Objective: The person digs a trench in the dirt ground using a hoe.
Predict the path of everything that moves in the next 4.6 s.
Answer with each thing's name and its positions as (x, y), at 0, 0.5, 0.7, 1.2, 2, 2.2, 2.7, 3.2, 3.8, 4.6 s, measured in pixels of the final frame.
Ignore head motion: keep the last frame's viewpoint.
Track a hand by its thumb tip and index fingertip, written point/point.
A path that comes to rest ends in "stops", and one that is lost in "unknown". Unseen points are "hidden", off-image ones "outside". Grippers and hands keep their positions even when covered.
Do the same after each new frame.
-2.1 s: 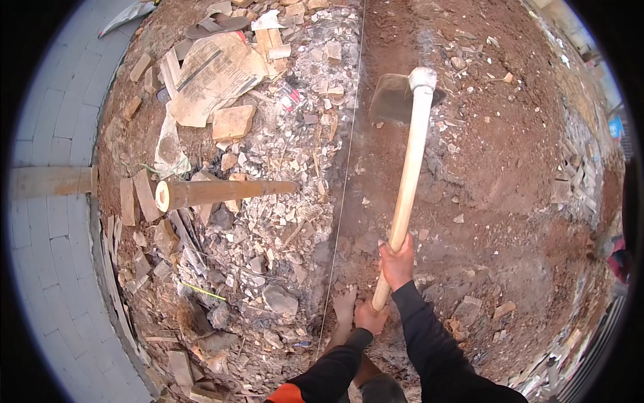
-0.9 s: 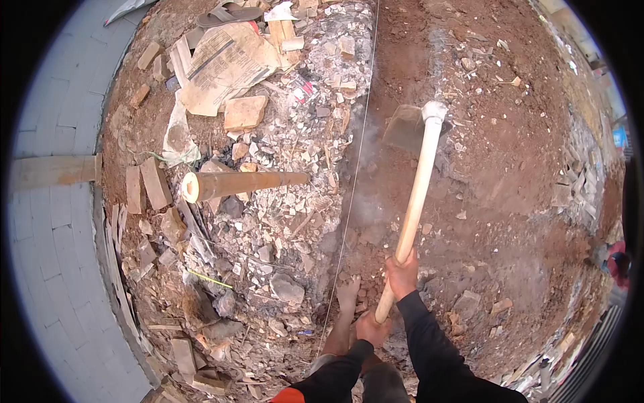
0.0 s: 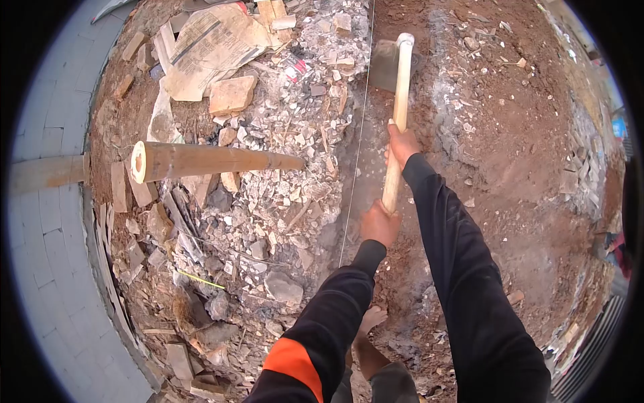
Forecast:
hoe with wooden handle: (399, 109) (384, 206) (395, 240) (418, 286) outside (515, 354) (396, 238) (424, 127) (383, 287) (477, 398)
left hand: (395, 213)/(382, 209) (392, 321)/(376, 315) (404, 353)/(389, 347) (410, 386)/(409, 384) outside outside (385, 356)/(371, 349) (398, 273)/(390, 265) (391, 379)/(384, 382) (473, 387)/(470, 389)
right hand: (390, 120)/(391, 137) (372, 228)/(376, 241) (382, 258)/(387, 269) (404, 298)/(406, 301) outside outside (383, 272)/(383, 278) (408, 165)/(409, 177) (372, 300)/(377, 308) outside

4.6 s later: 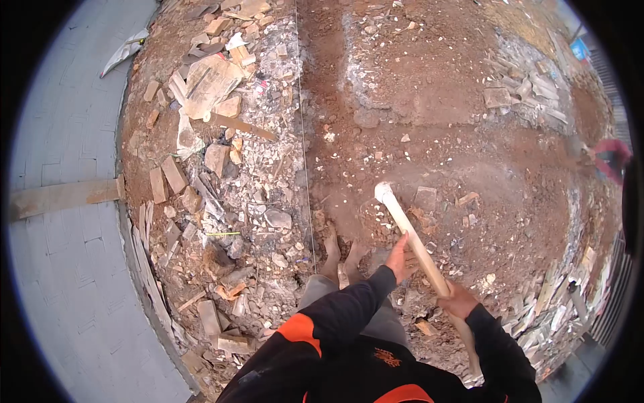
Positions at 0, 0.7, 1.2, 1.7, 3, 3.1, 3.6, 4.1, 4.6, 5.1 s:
hoe with wooden handle: (416, 245) (363, 177) (342, 149) (323, 94) (343, 199) (348, 197) (283, 217) (291, 211) (326, 99) (332, 182)
left hand: (405, 231)/(416, 247) (370, 151)/(363, 155) (355, 176)/(353, 178) (341, 123)/(335, 122) (350, 226)/(348, 226) (354, 217)/(353, 218) (275, 246)/(274, 244) (268, 295)/(258, 276) (326, 225)/(320, 218) (347, 264)/(339, 262)
right hand: (436, 302)/(438, 289) (375, 304)/(387, 298) (350, 214)/(363, 211) (337, 172)/(344, 173) (347, 249)/(346, 259) (356, 231)/(350, 240) (404, 253)/(403, 258) (309, 218)/(307, 225) (306, 100)/(315, 100) (328, 200)/(335, 201)

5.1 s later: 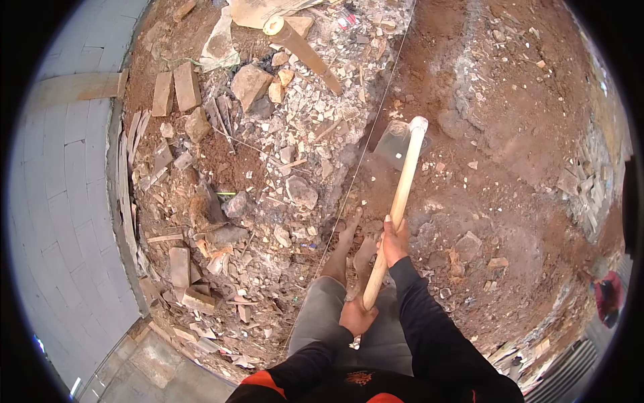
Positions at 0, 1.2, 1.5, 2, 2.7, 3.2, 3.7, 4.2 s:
hoe with wooden handle: (401, 196) (361, 230) (385, 250) (307, 309) (411, 242) (409, 198) (437, 135) (372, 232)
left hand: (377, 306)/(368, 296) (364, 313)/(357, 307) (398, 314)/(394, 305) (231, 402)/(237, 390) (335, 354)/(327, 347) (386, 295)/(381, 288) (406, 254)/(401, 246) (369, 315)/(361, 310)
right hand: (388, 218)/(392, 220) (356, 236)/(362, 240) (378, 229)/(380, 234) (378, 212)/(376, 214) (407, 226)/(418, 218) (400, 201)/(408, 201) (423, 145)/(430, 145) (366, 229)/(375, 231)

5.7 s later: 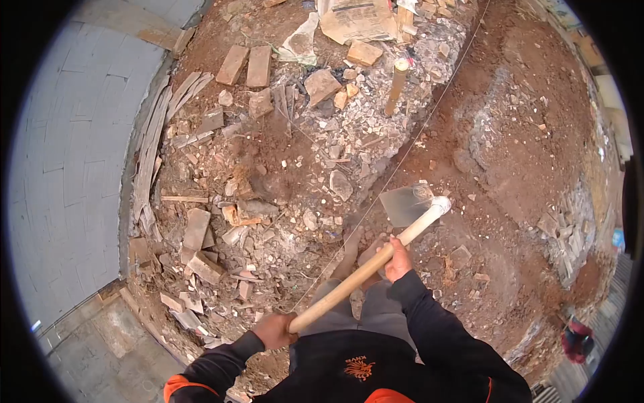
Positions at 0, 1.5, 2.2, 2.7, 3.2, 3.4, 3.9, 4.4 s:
hoe with wooden handle: (382, 257) (415, 247) (278, 219) (436, 223) (428, 194) (421, 219) (424, 201) (393, 230)
left hand: (297, 338)/(296, 325) (417, 309)/(407, 305) (128, 260)/(131, 247) (382, 308)/(377, 301) (413, 257)/(408, 253) (404, 295)/(398, 288) (420, 260)/(414, 258) (394, 292)/(388, 294)
right hand: (391, 236)/(396, 234) (408, 240)/(407, 245) (305, 202)/(298, 203) (433, 215)/(436, 215) (421, 193)/(425, 196) (415, 223)/(419, 224) (419, 196)/(424, 201) (386, 231)/(397, 233)

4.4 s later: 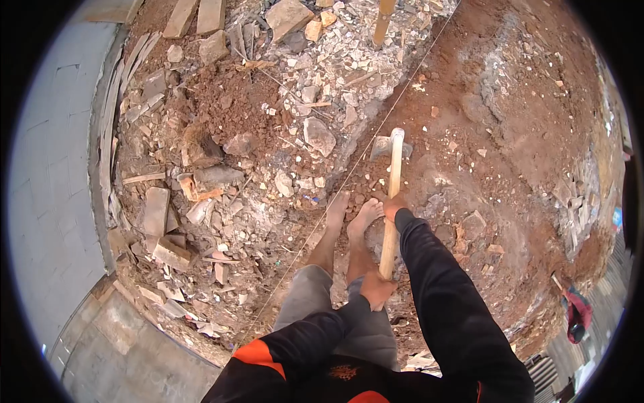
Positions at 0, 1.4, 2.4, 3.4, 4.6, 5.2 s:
hoe with wooden handle: (392, 193) (223, 244) (406, 181) (369, 225) (182, 283) (486, 301)
left hand: (398, 281)/(389, 282) (112, 356)/(106, 341) (390, 280)/(381, 273) (374, 304)/(369, 302) (87, 367)/(75, 354) (255, 314)/(249, 293)
right hand: (384, 195)/(397, 196) (226, 223)/(220, 223) (397, 192)/(398, 193) (362, 223)/(372, 221) (166, 290)/(164, 282) (503, 258)/(500, 258)

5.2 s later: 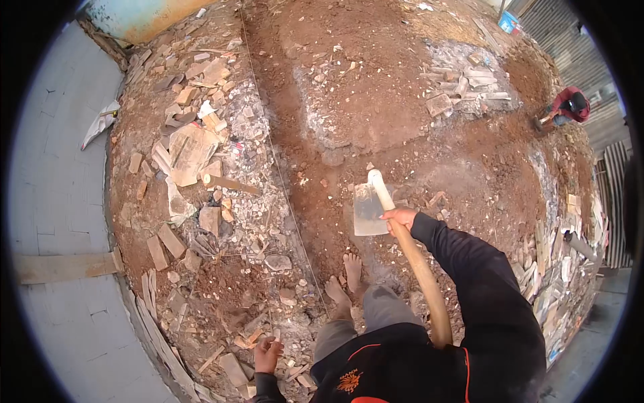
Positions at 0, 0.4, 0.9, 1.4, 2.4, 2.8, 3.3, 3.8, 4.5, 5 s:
hoe with wooden handle: (408, 244) (441, 258) (438, 246) (416, 209) (386, 159) (369, 134) hidden hidden (361, 115) (309, 56)
left hand: (277, 340)/(275, 338) (271, 327)/(273, 330) (279, 268)/(280, 271) (120, 25)/(159, 5) (255, 135)/(253, 136) (243, 112)/(240, 118) (241, 122)/(240, 126) (264, 121)/(261, 127) outside (315, 91)/(312, 97)
right hand: (381, 220)/(384, 220) (449, 285)/(451, 278) (442, 278)/(444, 273) (420, 239)/(428, 239) (328, 155)/(341, 159) (325, 150)/(338, 153) (347, 147)/(358, 150) (383, 148)/(393, 151) (379, 131)/(384, 133) (304, 61)/(308, 61)

